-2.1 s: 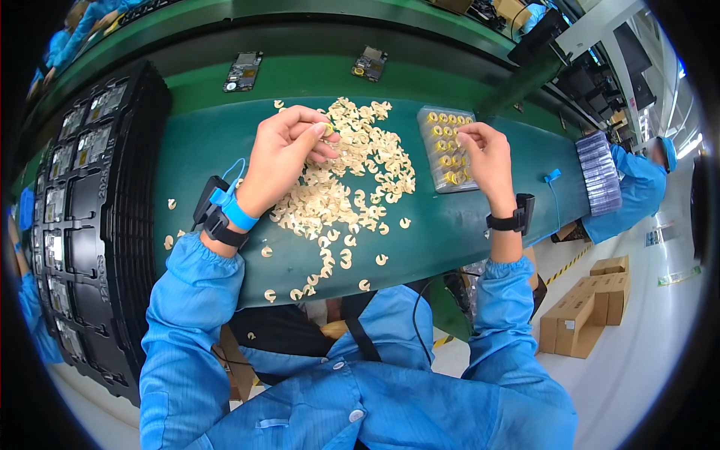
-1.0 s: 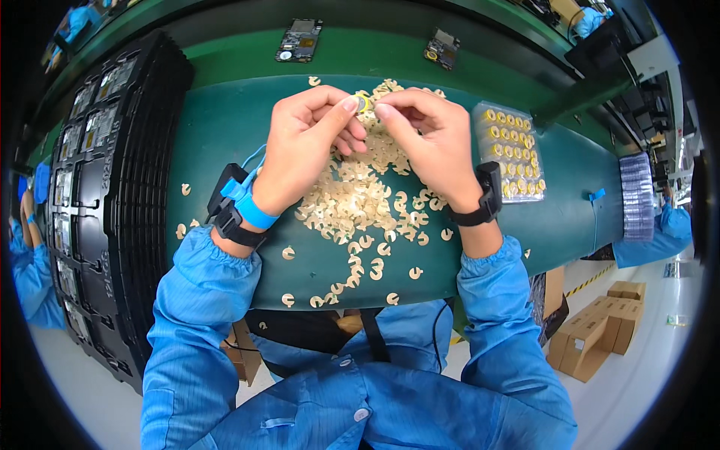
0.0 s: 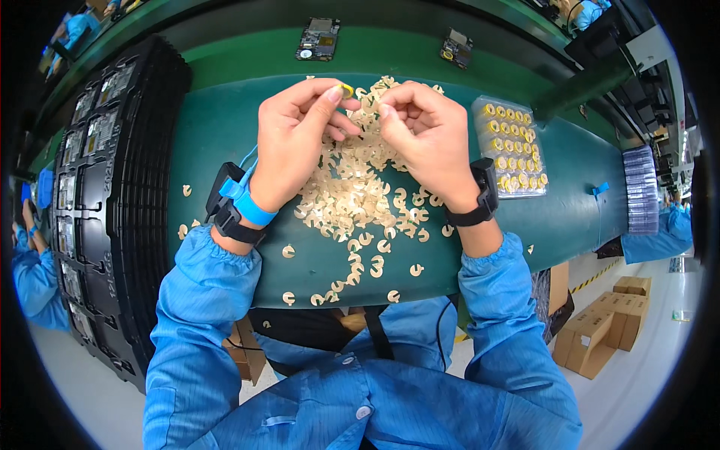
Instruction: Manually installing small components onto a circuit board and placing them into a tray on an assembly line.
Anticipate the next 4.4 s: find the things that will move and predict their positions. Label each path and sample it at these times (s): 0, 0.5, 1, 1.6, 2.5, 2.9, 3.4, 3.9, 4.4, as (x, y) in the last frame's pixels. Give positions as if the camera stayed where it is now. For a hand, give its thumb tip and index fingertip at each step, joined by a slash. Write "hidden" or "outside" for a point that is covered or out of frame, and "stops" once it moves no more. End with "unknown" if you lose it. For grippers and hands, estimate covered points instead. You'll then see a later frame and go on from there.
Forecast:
yellow-rimmed round component: (347, 89) (370, 103) (392, 69) outside (362, 70) (356, 91) (355, 89) stops
black circuit board with metal shields: (318, 39) (318, 39) (318, 39) (330, 36) (339, 39) (364, 60) (366, 71) (364, 76) (352, 80)
left hand: (341, 94)/(353, 90) (356, 110)/(354, 97) (339, 99)/(342, 95) (335, 99)/(333, 88) (328, 81)/(342, 71) (342, 92)/(354, 78) stops
right hand: (380, 112)/(381, 111) (384, 99)/(377, 116) (387, 78)/(389, 72) (339, 45)/(371, 1) (374, 75)/(373, 72) (369, 90)/(368, 91) (366, 90)/(366, 92) stops

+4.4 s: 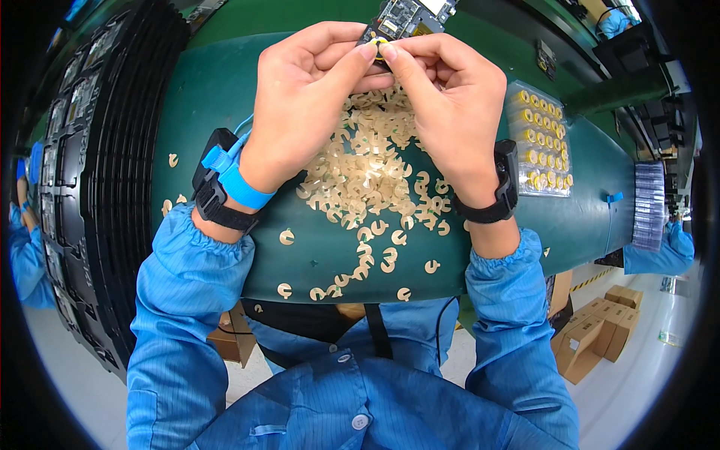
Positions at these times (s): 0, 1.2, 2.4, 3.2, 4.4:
left hand: (371, 47)/(379, 33) (359, 44)/(371, 29) (360, 39)/(366, 23) (360, 40)/(364, 24) (356, 40)/(360, 27)
right hand: (391, 51)/(392, 56) (394, 65)/(384, 48) (395, 54)/(405, 23) (396, 57)/(384, 28) (400, 62)/(379, 34)

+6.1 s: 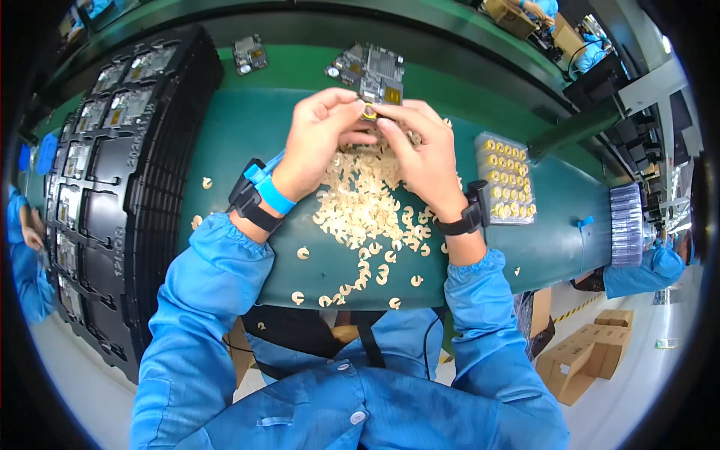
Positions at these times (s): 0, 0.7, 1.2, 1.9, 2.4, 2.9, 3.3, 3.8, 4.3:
yellow-rimmed round component: (369, 112) (440, 72) (476, 92) stops
black circuit board with metal shields: (381, 79) (440, 62) (471, 79) stops
black circuit board with metal shields: (348, 64) (348, 64) (364, 61) (456, 104) (442, 110) (462, 149) (431, 113) (430, 121) (435, 131)
yellow-rimmed round component: hidden hidden hidden hidden (494, 211) (427, 146) (380, 112) (383, 118) (388, 117)
left hand: (359, 104)/(369, 98) (359, 111)/(364, 106) (347, 108)/(350, 100) (349, 103)/(358, 103) (344, 104)/(354, 100) (387, 136)/(395, 134) (375, 116)/(380, 117) (377, 119)/(380, 120) (379, 123)/(386, 119)
right hand: (387, 123)/(380, 107) (443, 75)/(454, 63) (382, 64)/(401, 42) (470, 119)/(479, 106) (500, 221)/(503, 211) (436, 143)/(434, 138) (408, 116)/(407, 112) (398, 127)/(401, 124) (396, 131)/(400, 127)

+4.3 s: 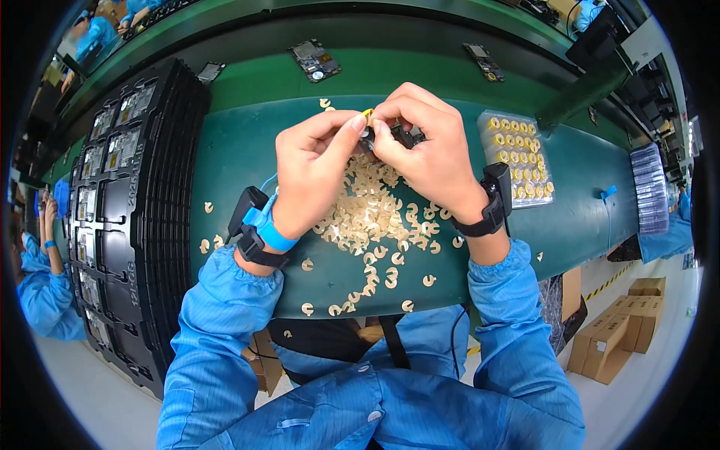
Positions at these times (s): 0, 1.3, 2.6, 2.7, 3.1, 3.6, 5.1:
black circuit board with metal shields: (394, 129) (376, 140) (386, 122) stops
yellow-rimmed round component: (368, 115) (366, 120) stops
left hand: (360, 123)/(368, 117) (357, 119)/(366, 118) (351, 123)/(363, 106) (351, 123)/(364, 106) (351, 120)/(364, 104) (354, 120)/(365, 105) (353, 121)/(358, 98)

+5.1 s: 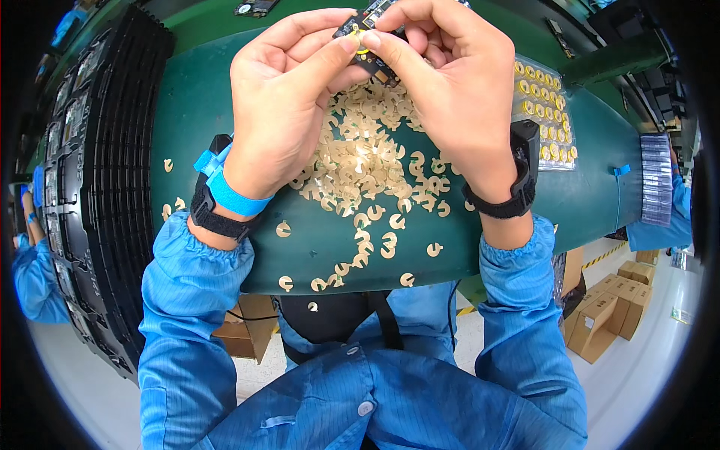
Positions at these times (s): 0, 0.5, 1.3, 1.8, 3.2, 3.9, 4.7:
black circuit board with metal shields: (388, 28) (385, 20) outside outside outside stops
yellow-rimmed round component: (362, 43) (343, 41) (330, 8) (393, 5) outside stops
black circuit board with metal shields: outside outside outside hidden (381, 9) (371, 18) (393, 34)
yellow-rimmed round component: hidden hidden hidden hidden (549, 153) (538, 96) (485, 107)
left hand: (340, 40)/(349, 14) (342, 39)/(348, 15) (328, 35)/(334, 14) (327, 43)/(316, 17) (345, 51)/(363, 37) (343, 51)/(363, 42) (369, 75)/(372, 71)
right hand: (380, 39)/(388, 29) (374, 45)/(383, 30) (396, 25)/(412, 24) outside/(424, 2) (555, 167)/(554, 148) (544, 111)/(544, 106) (496, 116)/(486, 106)

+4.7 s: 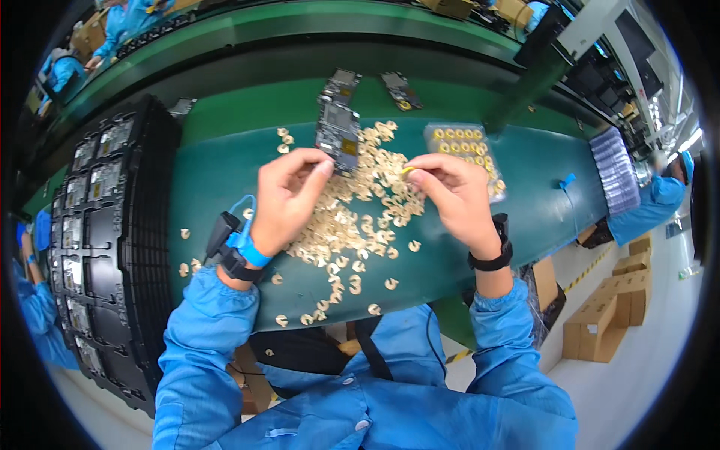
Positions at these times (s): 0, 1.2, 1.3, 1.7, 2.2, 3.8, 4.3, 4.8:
black circuit board with metal shields: (338, 137) (319, 124) (318, 125) (315, 126) (316, 130) (323, 131) (341, 134) (341, 129)
yellow-rimmed round component: (407, 172) (323, 149) (324, 149) (328, 149) (314, 140) (326, 147) (336, 144) (327, 155)
left hand: (326, 165)/(329, 162) (316, 149)/(324, 147) (317, 150)/(325, 148) (317, 152)/(324, 146) (302, 138)/(317, 138) (319, 150)/(328, 147) (315, 149)/(317, 125) (314, 147)/(324, 131)
right hand: (415, 177)/(409, 171) (338, 154)/(337, 145) (338, 154)/(340, 147) (338, 160)/(342, 152) (361, 142)/(365, 142) (344, 149)/(343, 137) (345, 142)/(343, 143) (339, 153)/(345, 153)

